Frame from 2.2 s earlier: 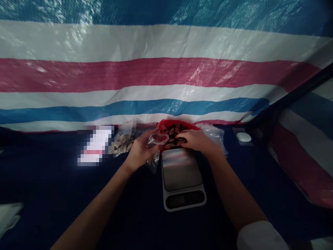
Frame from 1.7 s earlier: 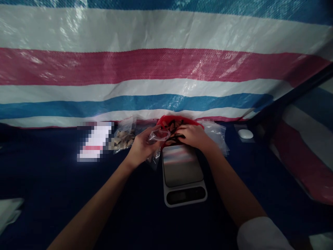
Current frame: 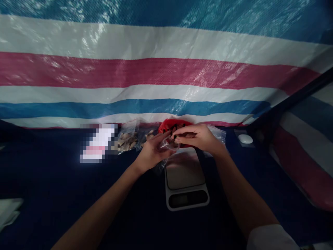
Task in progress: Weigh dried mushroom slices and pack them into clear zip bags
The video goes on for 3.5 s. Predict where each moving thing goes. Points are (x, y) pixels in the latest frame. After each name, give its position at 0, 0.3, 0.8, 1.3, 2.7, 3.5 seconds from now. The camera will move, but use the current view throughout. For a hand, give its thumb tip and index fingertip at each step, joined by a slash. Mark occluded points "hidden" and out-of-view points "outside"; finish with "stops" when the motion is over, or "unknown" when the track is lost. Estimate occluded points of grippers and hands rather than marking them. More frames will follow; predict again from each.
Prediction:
clear zip bag with mushroom slices: (166, 149) (164, 152) (160, 150) (155, 148) (157, 151) (159, 150)
dried mushroom slices: (173, 138) (169, 143) hidden hidden hidden hidden
left hand: (174, 151)/(173, 132) (176, 152)/(174, 134) (170, 145)/(169, 131) (165, 142)/(163, 128) (167, 144)/(166, 132) (170, 146)/(169, 133)
right hand: (176, 140)/(171, 136) (171, 144)/(165, 145) (178, 138)/(171, 135) (173, 143)/(170, 142) (172, 142)/(172, 138) (178, 134)/(176, 131)

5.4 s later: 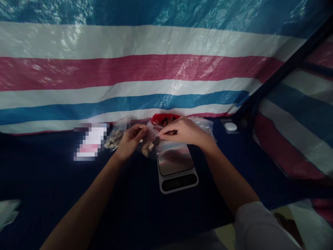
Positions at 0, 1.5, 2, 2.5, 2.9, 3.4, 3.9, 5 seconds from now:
clear zip bag with mushroom slices: (149, 142) (176, 151) (176, 151) (176, 151) (176, 151) (178, 152) (178, 154) (177, 151)
left hand: (151, 129)/(150, 132) (154, 153)/(154, 139) (151, 163)/(150, 149) (151, 162)/(150, 149) (151, 162)/(150, 150) (164, 157)/(165, 146) (166, 152)/(168, 144) (173, 135)/(169, 136)

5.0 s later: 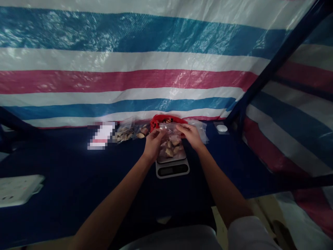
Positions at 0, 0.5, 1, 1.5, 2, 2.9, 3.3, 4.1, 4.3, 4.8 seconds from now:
clear zip bag with mushroom slices: (171, 142) (170, 145) (169, 146) (169, 146) (169, 146) (169, 147) (169, 148) stops
left hand: (168, 128)/(165, 131) (164, 130)/(162, 133) (161, 132)/(158, 134) (160, 132)/(158, 133) (159, 132)/(157, 134) (161, 133)/(160, 136) (162, 134)/(162, 135) (165, 135)/(164, 136) (165, 136)/(164, 137) (166, 135)/(165, 134)
right hand: (176, 125)/(175, 126) (175, 130)/(175, 132) (174, 131)/(175, 133) (174, 130)/(173, 133) (174, 130)/(174, 133) (172, 132)/(172, 134) (171, 133)/(171, 136) (170, 135)/(170, 135) stops

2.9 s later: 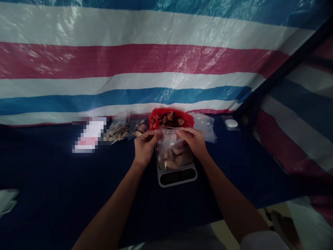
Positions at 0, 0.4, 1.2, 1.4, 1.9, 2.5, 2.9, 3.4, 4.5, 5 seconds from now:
clear zip bag with mushroom slices: (173, 149) (173, 152) (173, 151) (173, 153) (173, 152) (173, 152) (173, 153) (172, 152) (172, 151) (146, 131)
left hand: (162, 133)/(161, 135) (164, 134)/(163, 135) (167, 136)/(166, 136) (168, 136)/(167, 137) (169, 136)/(167, 133) (171, 137)/(169, 134) (171, 137)/(169, 136) (168, 136)/(167, 135) (165, 134)/(164, 134) (134, 114)/(136, 117)
right hand: (176, 132)/(176, 133) (175, 133)/(175, 136) (174, 134)/(173, 135) (173, 135)/(172, 135) (173, 136)/(172, 135) (175, 136)/(172, 138) (173, 137)/(170, 139) (173, 137)/(170, 136) (174, 133)/(172, 134) (151, 125)/(149, 123)

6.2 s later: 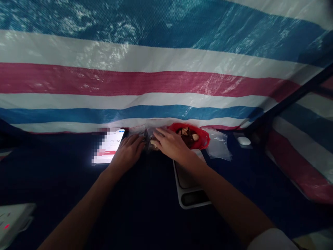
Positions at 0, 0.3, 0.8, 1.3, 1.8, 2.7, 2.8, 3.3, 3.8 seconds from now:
left hand: (144, 144)/(146, 138) (144, 146)/(147, 138) (145, 142)/(148, 136) (166, 159)/(167, 149) (169, 167)/(168, 155) stops
right hand: (157, 138)/(153, 133) (152, 146)/(150, 137) (154, 144)/(153, 136) (196, 153)/(191, 147) (212, 163)/(207, 155) (215, 155)/(211, 151) (216, 152)/(212, 148) (216, 151)/(212, 144) (216, 151)/(212, 148)

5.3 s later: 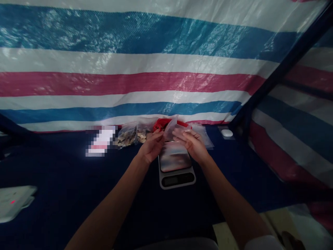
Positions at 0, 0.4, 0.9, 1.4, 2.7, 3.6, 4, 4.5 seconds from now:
empty clear zip bag: (172, 134) (169, 130) (156, 139) (163, 141) (165, 142) (165, 138) (167, 138) (169, 137)
left hand: (164, 132)/(162, 130) (160, 129)/(155, 125) (157, 130)/(157, 127) (160, 131)/(160, 130) (162, 133)/(158, 139) (168, 140)/(162, 124) (170, 141)/(165, 125) (172, 147)/(166, 125)
right hand: (182, 133)/(183, 133) (184, 131)/(180, 129) (168, 127)/(166, 124) (169, 132)/(169, 133) (171, 134)/(169, 134) (170, 132)/(167, 132) stops

